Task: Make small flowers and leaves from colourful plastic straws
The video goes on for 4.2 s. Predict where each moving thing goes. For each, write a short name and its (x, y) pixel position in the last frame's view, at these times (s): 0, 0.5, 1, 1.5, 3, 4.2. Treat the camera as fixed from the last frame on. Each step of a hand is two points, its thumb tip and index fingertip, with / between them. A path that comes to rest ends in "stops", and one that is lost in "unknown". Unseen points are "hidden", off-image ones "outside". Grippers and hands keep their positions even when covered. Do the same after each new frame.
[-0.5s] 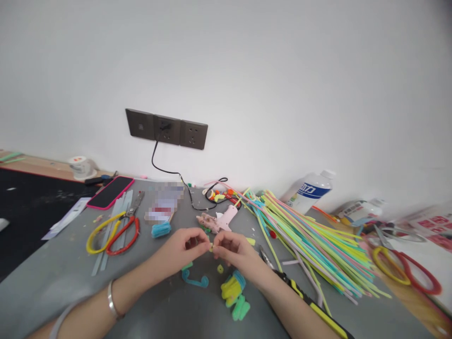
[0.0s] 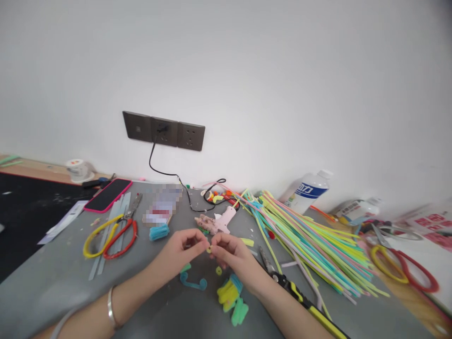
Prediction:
small yellow coiled straw piece: (209, 250) (210, 252) (212, 266) (210, 257) (211, 259) (216, 251)
left hand: (212, 241)/(207, 252) (212, 247)/(209, 256) (211, 263)/(211, 272) (209, 254)/(208, 262) (212, 256)/(207, 262) (216, 250)/(214, 257)
right hand: (209, 245)/(213, 251) (211, 250)/(213, 255) (216, 264)/(215, 269) (211, 256)/(214, 260) (210, 251)/(214, 258) (212, 252)/(219, 256)

